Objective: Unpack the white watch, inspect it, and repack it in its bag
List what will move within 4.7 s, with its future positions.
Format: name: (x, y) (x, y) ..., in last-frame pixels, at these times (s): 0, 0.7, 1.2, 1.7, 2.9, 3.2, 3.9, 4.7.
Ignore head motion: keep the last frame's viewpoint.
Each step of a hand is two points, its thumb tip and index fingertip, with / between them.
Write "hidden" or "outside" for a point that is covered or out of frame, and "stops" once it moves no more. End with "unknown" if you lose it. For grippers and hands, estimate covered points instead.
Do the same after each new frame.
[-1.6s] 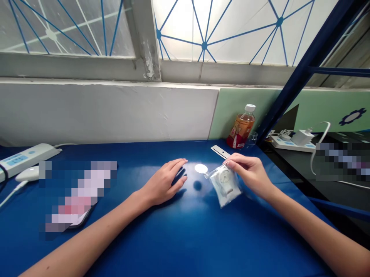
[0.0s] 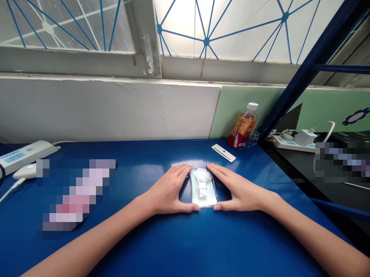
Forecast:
clear plastic bag with white insert and round sticker: (203, 188) (203, 188) (203, 187) (203, 186) (198, 183) (198, 184) (198, 179) (199, 184)
left hand: (199, 212)/(196, 169) (199, 211)/(196, 169) (198, 211)/(195, 169) (195, 205)/(197, 167) (191, 201)/(191, 170) (192, 200)/(191, 170) (187, 186)/(192, 170) (192, 198)/(195, 176)
right hand: (217, 210)/(208, 167) (216, 210)/(208, 168) (216, 208)/(209, 166) (215, 194)/(208, 167) (217, 198)/(208, 169) (216, 197)/(207, 169) (219, 185)/(207, 177) (213, 193)/(206, 173)

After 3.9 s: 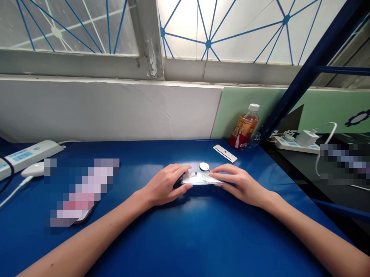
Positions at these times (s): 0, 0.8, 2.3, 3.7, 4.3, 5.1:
white wristwatch: (205, 178) hidden hidden hidden (212, 178) (220, 176)
clear plastic bag with white insert and round sticker: (200, 178) (201, 184) (203, 185) (200, 184) (198, 179) (198, 178)
left hand: (189, 185)/(193, 169) (194, 198)/(196, 176) (203, 195)/(201, 175) (203, 197)/(200, 174) (200, 189)/(198, 172) (200, 188)/(196, 171)
right hand: (220, 184)/(208, 177) (214, 192)/(207, 173) (220, 185)/(203, 177) (221, 185)/(208, 180) (219, 180)/(213, 176) (221, 182)/(215, 175)

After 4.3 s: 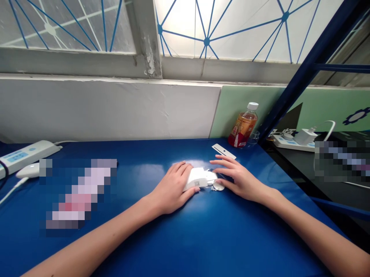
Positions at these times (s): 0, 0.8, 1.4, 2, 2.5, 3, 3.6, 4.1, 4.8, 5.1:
white wristwatch: (211, 177) (219, 176) (229, 163) (233, 164) (223, 145) (203, 150) (203, 150) (203, 148) (207, 149) (207, 150)
clear plastic bag with white insert and round sticker: (197, 178) (197, 178) (198, 179) (198, 181) (203, 185) (195, 180) (185, 174) stops
left hand: (199, 189)/(196, 172) (199, 188)/(195, 171) (201, 191)/(198, 173) (199, 193)/(197, 168) (217, 189)/(222, 179) (216, 163)/(222, 175) (209, 164)/(218, 175) (206, 163)/(214, 173) (215, 165)/(222, 179) (217, 174)/(227, 178)
right hand: (218, 180)/(212, 175) (220, 181)/(214, 175) (224, 167)/(227, 167) (232, 151)/(224, 154) (222, 132)/(207, 135) (203, 136)/(188, 137) (203, 136)/(186, 142) (207, 137)/(188, 141) (201, 144)/(189, 140) (201, 145)/(188, 140)

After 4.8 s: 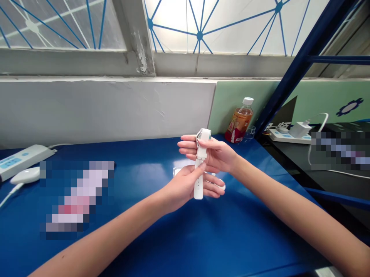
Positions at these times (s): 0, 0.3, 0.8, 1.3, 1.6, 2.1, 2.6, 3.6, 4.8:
white wristwatch: (202, 146) (203, 147) (203, 147) (202, 146) (202, 146) (216, 131) (200, 153) (203, 157) (201, 153)
left hand: (211, 162)/(219, 175) (214, 171)/(223, 174) (212, 169)/(223, 173) (212, 169)/(222, 173) (212, 169)/(220, 173) (189, 149)/(212, 161) (212, 165)/(212, 164) (212, 163)/(217, 176) (210, 163)/(214, 174)
right hand: (197, 142)/(184, 138) (196, 143)/(184, 138) (204, 129)/(183, 138) (205, 127)/(182, 139) (205, 128)/(183, 138) (221, 112)/(219, 118) (195, 136)/(186, 147) (209, 123)/(182, 141) (208, 122)/(184, 135)

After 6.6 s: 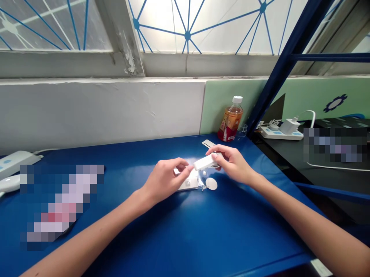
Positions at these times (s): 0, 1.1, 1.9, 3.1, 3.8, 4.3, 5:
white wristwatch: (206, 162) (206, 172) (199, 173) hidden hidden hidden hidden
left hand: (195, 168)/(192, 170) (195, 189)/(194, 168) (195, 189)/(193, 170) (195, 186)/(193, 166) (193, 182)/(193, 166) stops
right hand: (211, 156)/(207, 158) (212, 177)/(204, 175) (204, 174)/(200, 173) (210, 166)/(203, 159) (198, 182)/(191, 174) (201, 179)/(191, 175) (200, 183)/(195, 179)

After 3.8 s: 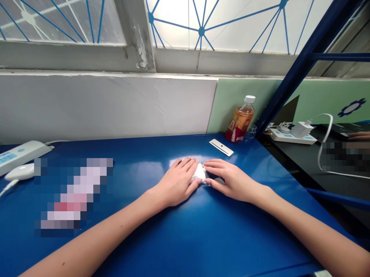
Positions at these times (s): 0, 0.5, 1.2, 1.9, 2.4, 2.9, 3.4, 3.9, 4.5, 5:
white wristwatch: hidden hidden hidden hidden hidden hidden (213, 165) (207, 173) (205, 171) (205, 169)
clear plastic bag with white insert and round sticker: (198, 173) (199, 174) (199, 174) (198, 176) (198, 173) (204, 173) (210, 173) (210, 182) (206, 178) (205, 177)
left hand: (201, 180)/(201, 164) (202, 181)/(201, 165) (201, 180)/(201, 164) (201, 180)/(202, 166) (202, 183)/(201, 164) (196, 186)/(206, 161) (200, 184)/(195, 148) (206, 197)/(207, 165) (203, 198)/(201, 161) (202, 194)/(199, 160)
right hand: (207, 181)/(200, 172) (210, 178)/(200, 174) (209, 181)/(203, 177) (204, 185)/(198, 176) (214, 168)/(204, 162) (221, 167)/(212, 165) (221, 154)/(219, 162) (216, 178)/(209, 161) (219, 198)/(208, 159) (217, 193)/(209, 157)

